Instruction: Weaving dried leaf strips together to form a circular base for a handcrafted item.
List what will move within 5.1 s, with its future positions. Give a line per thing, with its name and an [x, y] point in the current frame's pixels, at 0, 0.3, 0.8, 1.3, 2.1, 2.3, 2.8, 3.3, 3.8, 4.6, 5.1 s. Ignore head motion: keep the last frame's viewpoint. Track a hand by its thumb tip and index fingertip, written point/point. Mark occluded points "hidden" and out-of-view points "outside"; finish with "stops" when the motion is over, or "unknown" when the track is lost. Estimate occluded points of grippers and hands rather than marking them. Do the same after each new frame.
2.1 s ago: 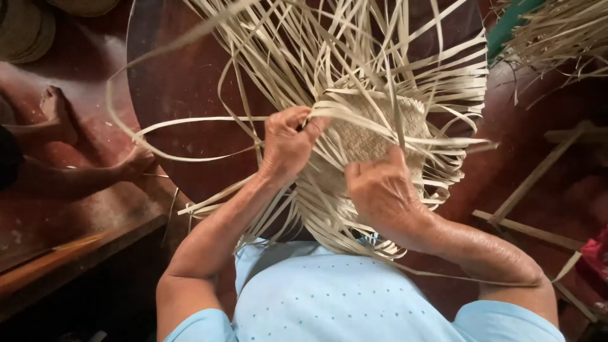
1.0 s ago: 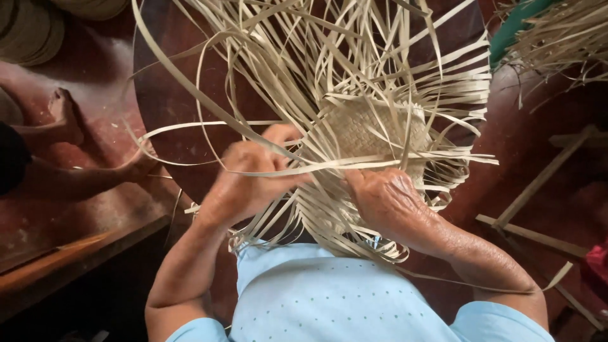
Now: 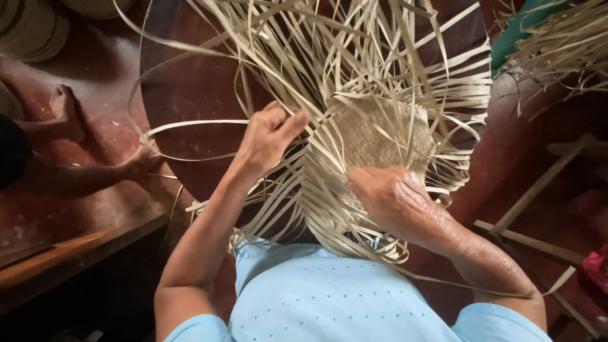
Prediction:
woven leaf-strip base: [372, 147] [376, 147] [379, 150] [378, 164] stops
left hand: [310, 118]/[285, 144] [296, 103]/[286, 138] [344, 123]/[329, 115] [335, 121]/[326, 108] [330, 122]/[330, 102] [180, 138]/[177, 121] [306, 131]/[289, 120] [315, 138]/[314, 140] [311, 137]/[317, 132] [315, 129]/[322, 136] [321, 130]/[324, 135]
right hand: [355, 182]/[359, 195] [357, 187]/[357, 191] [347, 194]/[356, 197] [342, 121]/[323, 114] [339, 122]/[332, 114] [338, 123]/[328, 119] [351, 137]/[367, 152] [347, 155]/[349, 150] [317, 122]/[317, 126] [332, 150]/[326, 155] [347, 153]/[359, 161]

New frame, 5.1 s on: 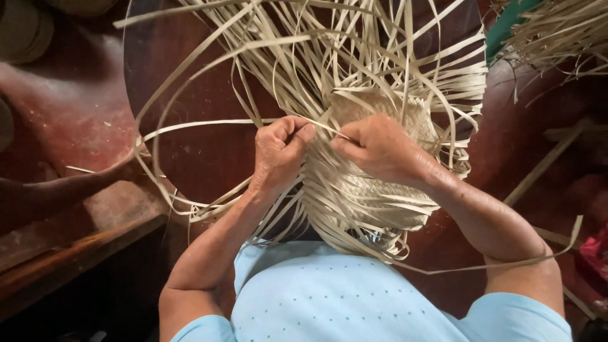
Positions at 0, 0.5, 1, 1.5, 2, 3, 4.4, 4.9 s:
left hand: [313, 127]/[316, 132] [307, 125]/[310, 129] [313, 131]/[312, 134] [306, 125]/[305, 133] [315, 125]/[310, 134] [318, 126]/[305, 140] [330, 119]/[331, 124] [326, 116]/[327, 123]
right hand: [341, 149]/[353, 158] [335, 142]/[326, 147] [308, 110]/[307, 119] [325, 137]/[322, 135] [341, 142]/[342, 139] [330, 107]/[317, 108] [338, 140]/[352, 147] [349, 130]/[339, 136]

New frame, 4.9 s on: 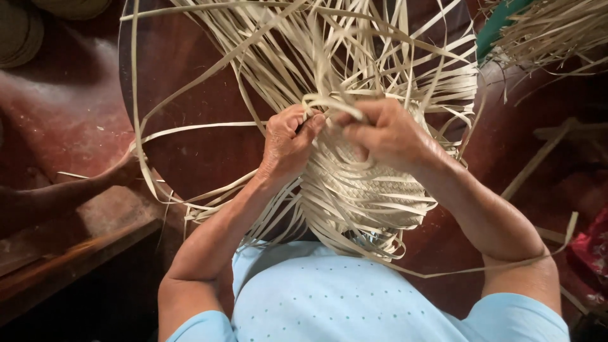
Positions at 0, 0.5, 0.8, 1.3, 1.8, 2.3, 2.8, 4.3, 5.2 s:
woven leaf-strip base: [365, 161] [363, 161] [364, 161] [363, 162] [368, 157] [347, 155] [351, 150] [359, 153] [357, 148]
left hand: [323, 116]/[324, 124] [326, 124]/[326, 125] [318, 117]/[313, 132] [320, 117]/[314, 129] [334, 122]/[331, 122] [290, 111]/[293, 118] [175, 6]/outside [275, 194]/[297, 225] [292, 40]/[287, 58]
right hand: [346, 130]/[336, 135] [324, 116]/[318, 110] [331, 104]/[335, 115] [323, 117]/[341, 122] [359, 154]/[400, 91] [340, 187]/[347, 184] [345, 190]/[355, 186] [546, 99]/[543, 106] [339, 173]/[339, 158]

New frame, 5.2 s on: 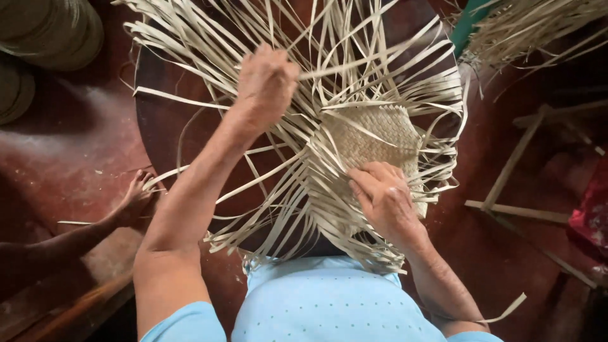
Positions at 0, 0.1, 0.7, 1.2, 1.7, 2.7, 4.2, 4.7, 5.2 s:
woven leaf-strip base: [366, 160] [366, 160] [372, 151] [372, 179] [366, 168] [355, 161] [352, 152] [356, 153] [358, 154]
left hand: [294, 72]/[292, 88] [242, 55]/[244, 55] [325, 279]/[333, 281] [274, 76]/[272, 66] [236, 69]/[194, 35] [320, 159]/[305, 144] [263, 145]/[270, 158] [288, 125]/[292, 122] [308, 135]/[295, 123]
right hand: [353, 185]/[351, 171] [359, 190]/[352, 172] [360, 232]/[359, 172] [339, 269]/[320, 259] [326, 243]/[321, 241] [308, 241]/[294, 235] [312, 201]/[312, 180] [318, 201]/[312, 187] [313, 205]/[313, 185]

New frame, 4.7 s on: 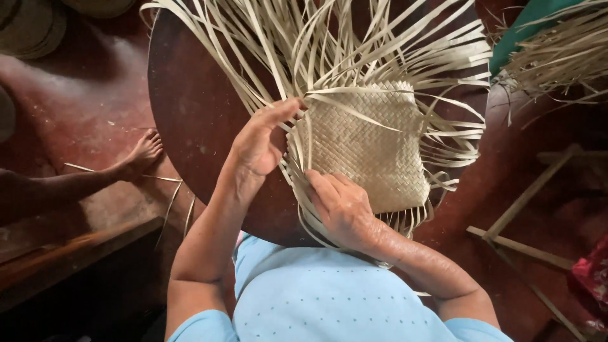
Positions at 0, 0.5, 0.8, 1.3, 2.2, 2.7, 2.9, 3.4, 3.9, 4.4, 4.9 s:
left hand: [294, 103]/[300, 102] [313, 119]/[303, 103] [311, 116]/[292, 113] [245, 109]/[245, 126] [277, 126]/[254, 109] [301, 124]/[299, 128] [303, 129]/[303, 132] [296, 126]/[294, 135] [299, 122]/[292, 117] [303, 123]/[307, 122] [309, 122]/[310, 123]
right hand: [309, 189]/[307, 173] [303, 191]/[307, 171] [312, 121]/[296, 102] [318, 117]/[309, 111] [328, 125]/[341, 143] [313, 134]/[327, 150] [311, 137]/[325, 151] [293, 123]/[293, 120] [290, 105]/[299, 115] [308, 133]/[316, 138] [322, 139]/[326, 145]

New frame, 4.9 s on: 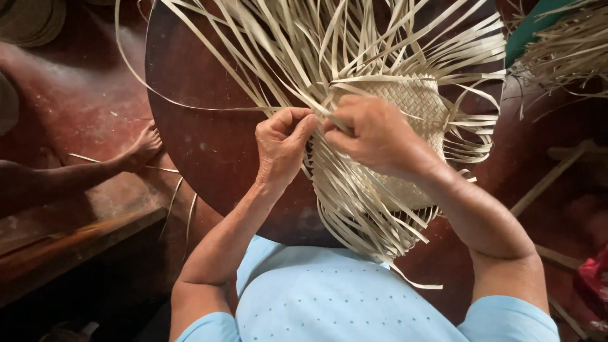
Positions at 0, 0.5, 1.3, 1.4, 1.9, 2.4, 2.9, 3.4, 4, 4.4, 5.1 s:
left hand: [316, 116]/[318, 117] [316, 115]/[317, 118] [317, 115]/[316, 115] [312, 113]/[310, 122] [318, 112]/[313, 130] [322, 114]/[318, 125] [320, 115]/[316, 124] [319, 113]/[317, 114] [312, 112]/[306, 130] [320, 111]/[310, 131] [326, 107]/[320, 121]
right hand: [330, 134]/[334, 139] [339, 140]/[331, 144] [300, 98]/[304, 109] [311, 104]/[319, 115] [343, 132]/[345, 134] [340, 128]/[339, 133] [341, 132]/[340, 134] [326, 105]/[306, 103] [332, 114]/[344, 127] [325, 147]/[333, 146] [341, 128]/[349, 137]

